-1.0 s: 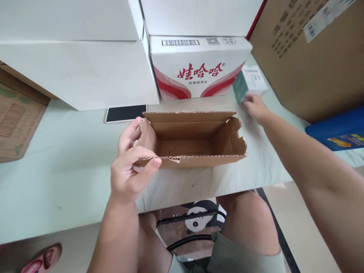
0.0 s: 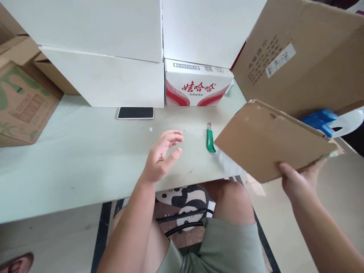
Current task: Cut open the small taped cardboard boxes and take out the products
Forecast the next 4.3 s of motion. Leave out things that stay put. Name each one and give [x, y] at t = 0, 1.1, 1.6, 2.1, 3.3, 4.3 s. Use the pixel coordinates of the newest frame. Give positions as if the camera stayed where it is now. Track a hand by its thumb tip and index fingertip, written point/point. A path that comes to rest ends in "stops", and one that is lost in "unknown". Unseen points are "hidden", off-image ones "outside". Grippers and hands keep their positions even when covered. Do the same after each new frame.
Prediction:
plain cardboard box with torn flaps: [270, 143] [238, 87] [231, 93] [231, 93] [231, 93] hidden
cardboard box with green print: [26, 99] [26, 99] [26, 99] [26, 99] [41, 99] [58, 101]
left hand: [182, 149]/[183, 142] [177, 145]/[179, 146] [158, 144]/[163, 139] [72, 150]/[78, 135] [36, 167]/[44, 168] [6, 178]/[16, 183]
right hand: [274, 159]/[313, 138] [223, 98]/[248, 83] [206, 114]/[207, 101] [72, 171]/[66, 165] [39, 125]/outside outside

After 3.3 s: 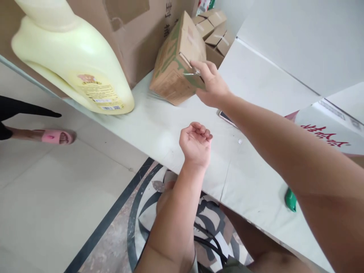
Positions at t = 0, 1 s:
cardboard box with green print: [177, 62] [186, 70]
left hand: [192, 124]/[197, 129] [183, 122]/[187, 131]
right hand: [198, 90]/[191, 63] [168, 94]/[165, 73]

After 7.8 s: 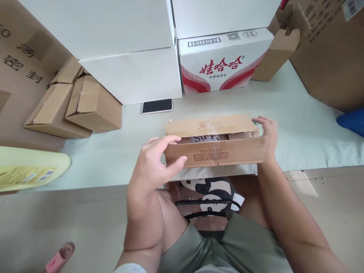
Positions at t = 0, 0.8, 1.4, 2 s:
cardboard box with green print: [215, 144] [221, 153] [215, 151] [211, 142]
left hand: [182, 157]/[182, 145] [182, 191]/[194, 178] [159, 158]/[191, 175] [172, 150]/[161, 154]

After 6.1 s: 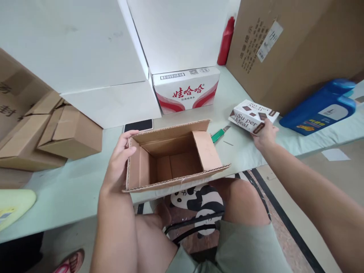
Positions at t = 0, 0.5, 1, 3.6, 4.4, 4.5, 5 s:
cardboard box with green print: [171, 159] hidden hidden [231, 85] stops
white Super Meal box: [253, 118] [230, 94] [230, 94] hidden hidden hidden hidden
narrow plain taped cardboard box: [73, 133] [73, 133] [73, 133] [73, 133] [81, 135] [79, 135] [85, 132]
right hand: [263, 118]/[264, 121] [236, 111]/[235, 114] [221, 117]/[219, 111] [204, 114]/[203, 110] [71, 156]/[54, 144] [72, 155]/[56, 145] [71, 142]/[83, 135]

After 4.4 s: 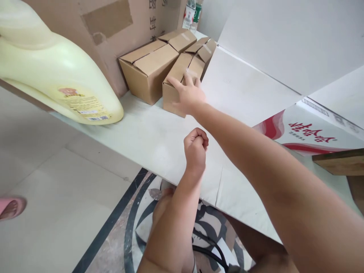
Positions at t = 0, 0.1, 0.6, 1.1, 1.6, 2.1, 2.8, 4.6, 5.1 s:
green utility knife: [292, 194] [292, 194] [292, 194] [292, 194] [292, 194] [294, 190] outside outside [289, 183]
narrow plain taped cardboard box: [181, 85] [181, 85] [187, 86] [206, 125] [269, 187] [261, 180] [267, 182] [268, 183] [263, 180]
left hand: [204, 144]/[205, 142] [203, 145]/[204, 143] [202, 145]/[201, 145] [191, 138]/[193, 134] [268, 170]/[268, 165] [269, 166]/[267, 158] [267, 168]/[267, 160] [280, 166]/[267, 157] [283, 167]/[251, 164]
right hand: [172, 101]/[170, 79] [175, 101]/[171, 82] [188, 91]/[194, 91] [245, 139]/[234, 132] [310, 207]/[307, 197] [296, 190]/[291, 189] outside outside [290, 195]/[290, 181]

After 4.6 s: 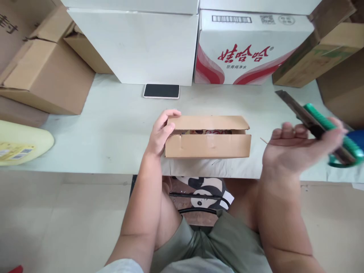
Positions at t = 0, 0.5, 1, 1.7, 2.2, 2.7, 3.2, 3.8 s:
green utility knife: [321, 129] [242, 126] [238, 121] [238, 121] hidden hidden hidden hidden
narrow plain taped cardboard box: [208, 137] [209, 139] [211, 146] [219, 158] [226, 151] [215, 157] [210, 161] [218, 176]
yellow snack box: [208, 132] [208, 132] [208, 132] [208, 132] [208, 132] [208, 132] [212, 144] [299, 119]
left hand: [176, 123]/[179, 117] [177, 123]/[160, 133] [169, 151]/[179, 132] [182, 172]/[177, 158] [186, 157]/[180, 152] [186, 174]/[180, 161] [186, 172]/[179, 159] [204, 165]/[188, 114]
right hand: [326, 128]/[312, 125] [243, 136]/[242, 123] [251, 174]/[241, 154] [269, 193]/[232, 156] [302, 157]/[289, 152] [223, 165]/[212, 144] [226, 155]/[219, 138] unknown

